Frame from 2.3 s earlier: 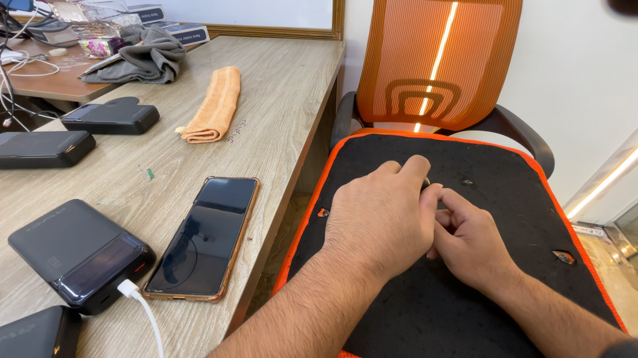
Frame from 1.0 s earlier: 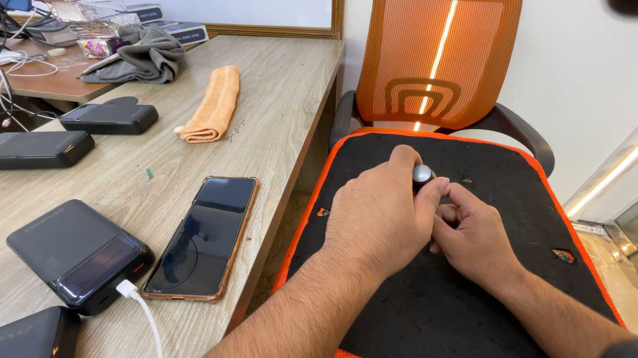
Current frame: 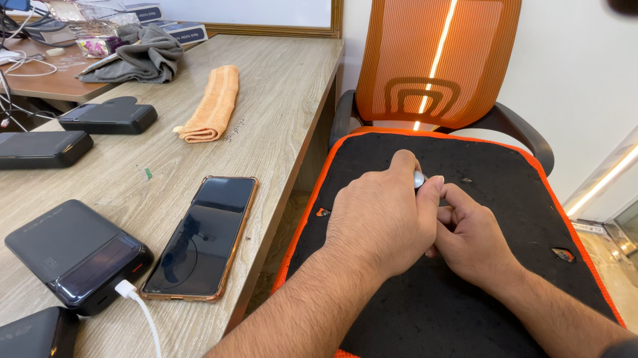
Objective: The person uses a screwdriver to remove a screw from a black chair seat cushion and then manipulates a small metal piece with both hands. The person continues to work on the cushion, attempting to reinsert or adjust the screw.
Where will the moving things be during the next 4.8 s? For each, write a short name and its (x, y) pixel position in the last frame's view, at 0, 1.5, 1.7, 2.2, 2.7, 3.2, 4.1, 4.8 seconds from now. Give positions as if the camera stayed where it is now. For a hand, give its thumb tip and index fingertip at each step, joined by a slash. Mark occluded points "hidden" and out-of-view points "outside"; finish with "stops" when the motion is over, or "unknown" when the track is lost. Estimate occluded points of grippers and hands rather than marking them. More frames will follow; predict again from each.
black and red screwdriver with silver cap: (420, 183) (417, 183) (414, 185) (411, 184) (408, 182) (406, 181) hidden (424, 199)
left hand: (434, 183)/(408, 176) (429, 187)/(406, 184) (425, 188)/(401, 186) (423, 203)/(413, 192) (436, 196)/(409, 195) (432, 232)/(412, 186) (428, 202)/(404, 189) (423, 209)/(410, 187)
right hand: (423, 214)/(421, 211) (420, 214)/(411, 199) (418, 214)/(414, 199) (427, 219)/(417, 192) (421, 214)/(423, 194) (424, 217)/(418, 194) stops

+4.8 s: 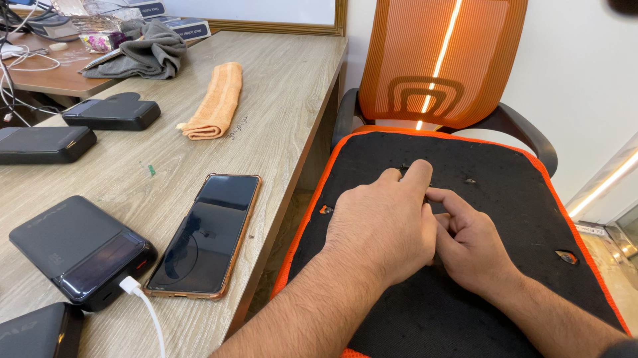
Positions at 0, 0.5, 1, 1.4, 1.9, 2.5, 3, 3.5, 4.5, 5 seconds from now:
left hand: (425, 209)/(412, 187) (436, 210)/(410, 181) (429, 209)/(403, 187) (429, 215)/(403, 191) (428, 197)/(397, 194) (430, 194)/(400, 188) (424, 203)/(404, 193) (440, 191)/(406, 191) (433, 198)/(410, 187) (428, 201)/(409, 191)
right hand: (426, 219)/(417, 198) (428, 218)/(417, 199) (427, 217)/(416, 194) (427, 220)/(415, 196) (424, 217)/(411, 211) (425, 216)/(414, 193) (426, 222)/(425, 193) (428, 214)/(415, 199) (422, 223)/(413, 197) (430, 214)/(416, 193)

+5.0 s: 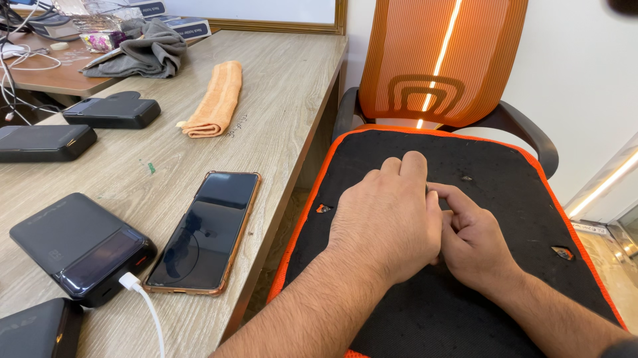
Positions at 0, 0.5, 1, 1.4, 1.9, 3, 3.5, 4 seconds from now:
right hand: (432, 212)/(418, 192) (434, 212)/(424, 187) (430, 215)/(420, 197) (426, 216)/(422, 212) (424, 219)/(420, 207) (428, 219)/(418, 196) (426, 224)/(417, 198) (425, 219)/(423, 197)

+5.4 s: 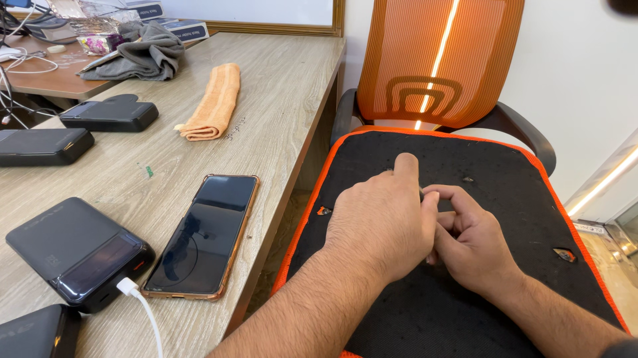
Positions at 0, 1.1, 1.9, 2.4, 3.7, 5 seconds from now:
black and red screwdriver with silver cap: (422, 195) (422, 190) (425, 194) (428, 196) (446, 201) (434, 169)
left hand: (430, 201)/(403, 191) (437, 197)/(401, 188) (435, 202)/(410, 179) (425, 214)/(409, 185) (448, 216)/(428, 189) (422, 202)/(419, 137)
right hand: (427, 220)/(421, 198) (424, 219)/(418, 193) (429, 220)/(417, 192) (427, 221)/(427, 197) (438, 225)/(429, 197) (428, 199)/(421, 183)

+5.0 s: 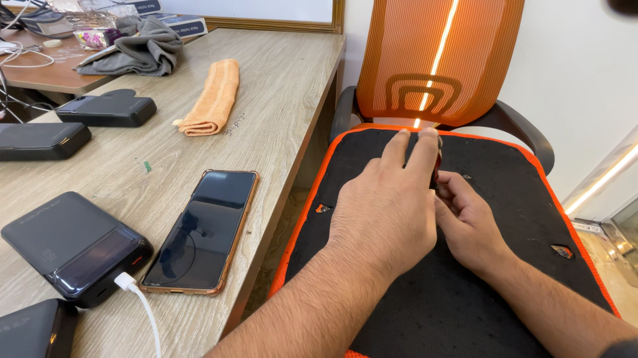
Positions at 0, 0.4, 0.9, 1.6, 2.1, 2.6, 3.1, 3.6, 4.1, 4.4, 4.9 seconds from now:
black and red screwdriver with silver cap: (437, 167) (415, 171) (422, 173) (436, 171) (424, 175) (433, 172) (420, 169) (422, 173) (416, 170) (418, 171) (422, 172)
left hand: (424, 199)/(423, 135) (410, 204)/(397, 133) (418, 207)/(405, 131) (422, 216)/(421, 131) (412, 214)/(408, 134) (429, 226)/(420, 125) (419, 211)/(394, 128) (426, 219)/(399, 133) (419, 217)/(389, 129) (418, 221)/(394, 131) (422, 226)/(401, 128)
right hand: (429, 198)/(423, 181) (420, 203)/(411, 190) (424, 203)/(426, 202) (427, 202)/(428, 208) (421, 208)/(425, 210) (427, 206)/(424, 203) (425, 204)/(420, 204) (421, 205)/(422, 210) (422, 204)/(417, 200) (419, 203)/(421, 205) (421, 204)/(416, 197)

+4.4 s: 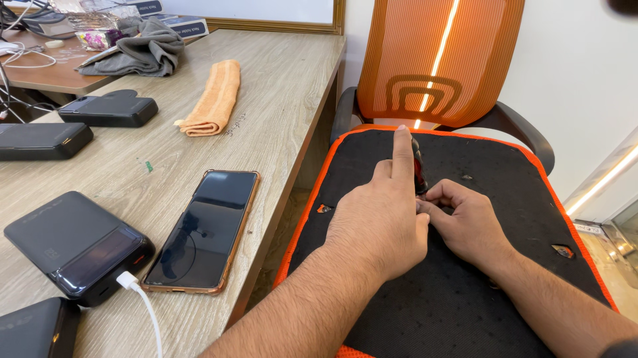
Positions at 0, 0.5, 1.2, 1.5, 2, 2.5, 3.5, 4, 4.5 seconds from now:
black and red screwdriver with silver cap: (418, 171) (422, 172) (431, 171) (434, 171) (440, 170) (428, 176) (428, 179) stops
left hand: (418, 221)/(394, 131) (422, 226)/(401, 129) (426, 230)/(414, 131) (426, 229)/(418, 129) (423, 218)/(429, 125) (417, 177)/(417, 149) (427, 158)/(414, 161) (429, 162)/(418, 165) (433, 164)/(424, 159)
right hand: (419, 203)/(421, 206) (421, 204)/(417, 197) (426, 203)/(425, 194) (428, 201)/(427, 181) (427, 198)/(432, 181) (428, 202)/(418, 182) (426, 204)/(427, 185) stops

